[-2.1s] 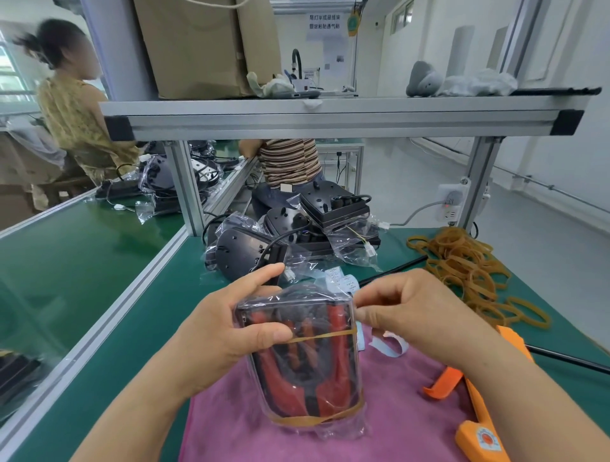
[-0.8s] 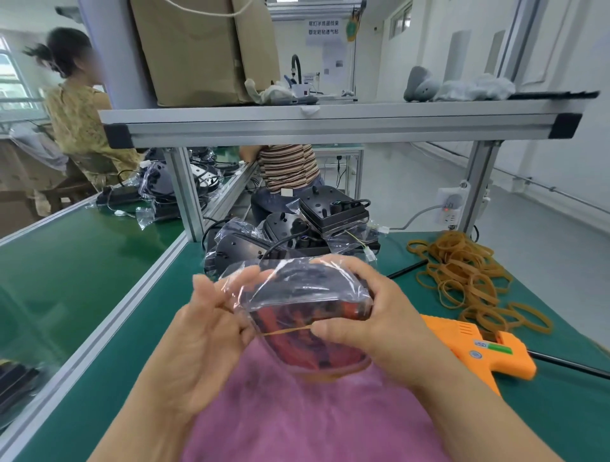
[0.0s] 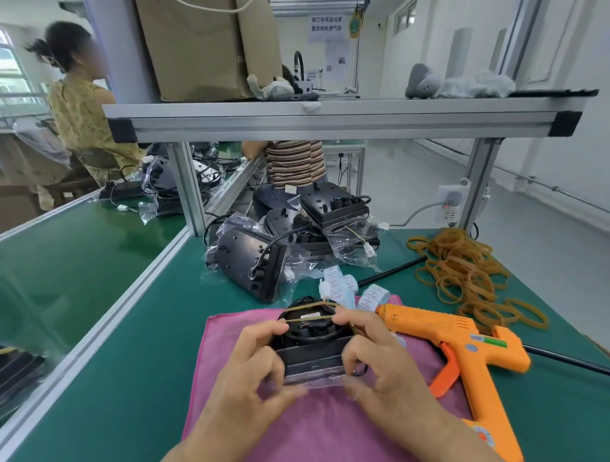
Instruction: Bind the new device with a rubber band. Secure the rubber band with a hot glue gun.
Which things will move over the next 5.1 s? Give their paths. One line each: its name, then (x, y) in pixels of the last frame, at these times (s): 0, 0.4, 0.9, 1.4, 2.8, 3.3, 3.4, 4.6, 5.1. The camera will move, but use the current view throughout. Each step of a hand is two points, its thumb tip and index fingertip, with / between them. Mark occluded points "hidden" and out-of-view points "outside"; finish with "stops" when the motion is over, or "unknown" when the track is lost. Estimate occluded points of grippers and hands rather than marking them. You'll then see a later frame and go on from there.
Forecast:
black and red tail light with rubber bands: (313, 343) (316, 358) (318, 369) stops
orange hot glue gun: (467, 347) (467, 347) (467, 347) (470, 350) (498, 321) (471, 348) (472, 347) hidden hidden
left hand: (301, 386)/(276, 384) (297, 428)/(294, 428) (272, 373)/(277, 366) (272, 360)/(282, 361) (272, 367)/(281, 368) stops
right hand: (345, 370)/(351, 366) (347, 415)/(363, 422) (372, 430)/(348, 426) (441, 362)/(491, 381) (516, 415)/(478, 353) (478, 415)/(455, 375) (473, 410)/(449, 369) unknown

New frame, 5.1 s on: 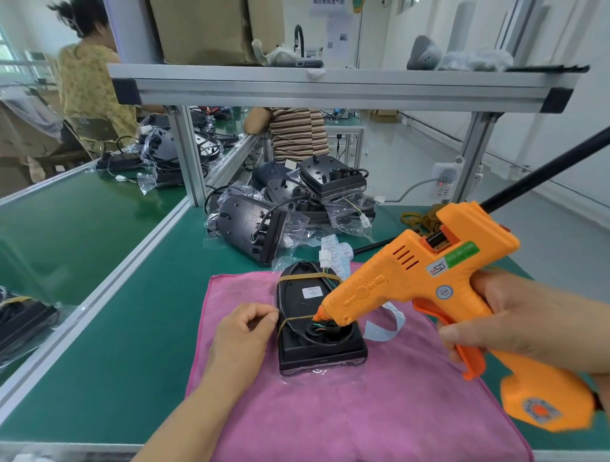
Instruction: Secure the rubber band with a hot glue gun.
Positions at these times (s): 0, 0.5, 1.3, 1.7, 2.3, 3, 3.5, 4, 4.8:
orange hot glue gun: hidden (454, 293) (450, 287) (455, 287) (484, 262) (443, 290) (429, 285) stops
small roll of labels on blue backing: (386, 322) (386, 322) (386, 322) (386, 322) (386, 322) (386, 322) (367, 274) (372, 216) (390, 240)
left hand: (272, 318)/(280, 318) (273, 317)/(280, 318) (274, 316)/(284, 310) (274, 315)/(283, 310) (273, 316)/(283, 317) (274, 316)/(283, 316) (278, 294)/(281, 318) (275, 305)/(282, 304) (289, 292)/(282, 322)

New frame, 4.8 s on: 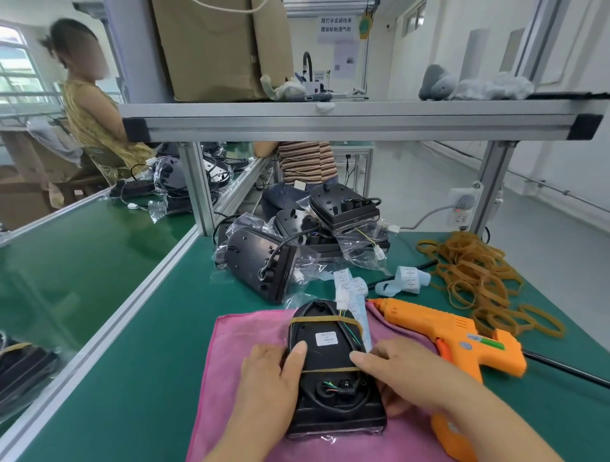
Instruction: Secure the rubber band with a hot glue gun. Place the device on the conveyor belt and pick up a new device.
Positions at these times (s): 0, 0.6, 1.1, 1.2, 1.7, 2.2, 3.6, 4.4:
black and red tail light with rubber bands: (333, 370) (120, 288) outside outside outside outside hidden hidden
black tail light with loose cable: (259, 263) (259, 263) (259, 263) (259, 263) (259, 263) (259, 263) (262, 266) (252, 251)
left hand: (299, 340)/(292, 374) (56, 282)/(100, 310) outside outside outside outside (208, 263)/(212, 269) (233, 252)/(232, 258)
right hand: (348, 353)/(363, 378) (138, 258)/(164, 277) outside outside outside outside (254, 234)/(272, 223) (253, 237)/(263, 203)

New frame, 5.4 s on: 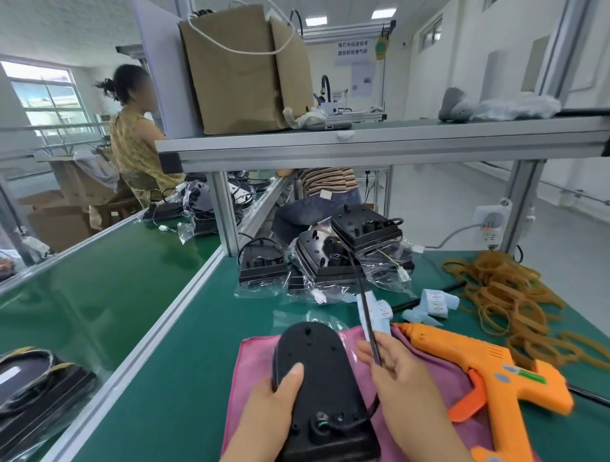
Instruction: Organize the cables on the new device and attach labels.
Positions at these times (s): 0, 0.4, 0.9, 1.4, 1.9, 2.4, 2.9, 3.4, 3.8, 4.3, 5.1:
black tail light with loose cable: (322, 392) (334, 399) (337, 395) (332, 386) (335, 379) (340, 392) (324, 414) (310, 420) (304, 416) (295, 419) (294, 445)
left hand: (298, 364)/(302, 368) (313, 354)/(300, 350) (350, 277)/(353, 289) (334, 275)/(336, 280) (333, 263)/(336, 245) (306, 276)/(310, 271) (235, 300)/(246, 294) (243, 307)/(257, 304) (228, 322)/(242, 315) (189, 326)/(205, 323) (316, 443)/(319, 428)
right hand: (372, 373)/(360, 340) (375, 388)/(352, 350) (376, 389)/(351, 353) (376, 390)/(350, 355) (373, 386)/(355, 344) (371, 385)/(350, 355) (349, 412)/(348, 379) (354, 405)/(347, 404) (334, 399)/(332, 381) (335, 438)/(345, 435) (306, 437)/(331, 388)

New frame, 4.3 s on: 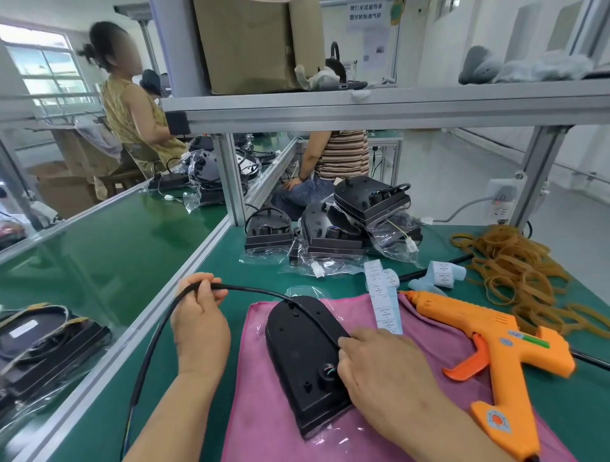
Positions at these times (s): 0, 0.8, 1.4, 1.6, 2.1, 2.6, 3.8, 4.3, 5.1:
black tail light with loose cable: (310, 362) (308, 357) (323, 362) (327, 363) (323, 353) (323, 358) (323, 359) (321, 357) (321, 353)
left hand: (200, 285)/(216, 282) (326, 390)/(328, 378) (337, 387)/(324, 369) (340, 394)/(367, 340) (365, 397)/(368, 365) (353, 387)/(359, 352) (351, 391)/(356, 360) (352, 391)/(358, 361) (352, 384)/(363, 360)
right hand: (342, 391)/(352, 387) (314, 387)/(338, 347) (362, 400)/(343, 345) (369, 399)/(352, 354) (366, 411)/(348, 357) (358, 350)/(363, 340) (343, 347)/(355, 353) (345, 351)/(356, 346) (339, 329)/(335, 334)

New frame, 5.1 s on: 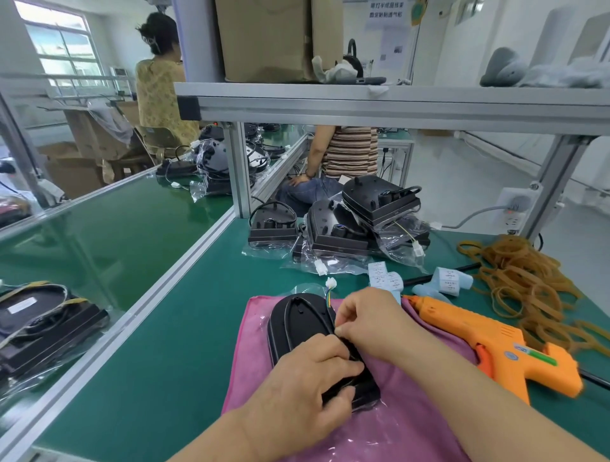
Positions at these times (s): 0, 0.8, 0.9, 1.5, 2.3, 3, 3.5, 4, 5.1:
small roll of labels on blue backing: (448, 282) (448, 282) (448, 282) (448, 282) (448, 282) (448, 282) (448, 282) (443, 280) (423, 256)
black tail light with loose cable: (319, 352) (315, 353) (315, 352) (318, 351) (317, 357) (347, 347) (346, 361) (356, 350) (376, 354)
left hand: (350, 386)/(362, 363) (348, 387)/(362, 360) (348, 387)/(362, 360) (350, 387)/(363, 362) (283, 311)/(265, 341) (324, 301)/(314, 311) (330, 318)/(324, 326) (323, 297)/(329, 302) (402, 221)/(426, 228)
right hand: (339, 329)/(334, 334) (322, 301)/(314, 287) (322, 301)/(314, 291) (324, 313)/(314, 295) (325, 308)/(332, 307) (357, 301)/(369, 290) (359, 320)/(368, 302) (440, 281)/(451, 296) (435, 264)/(443, 263)

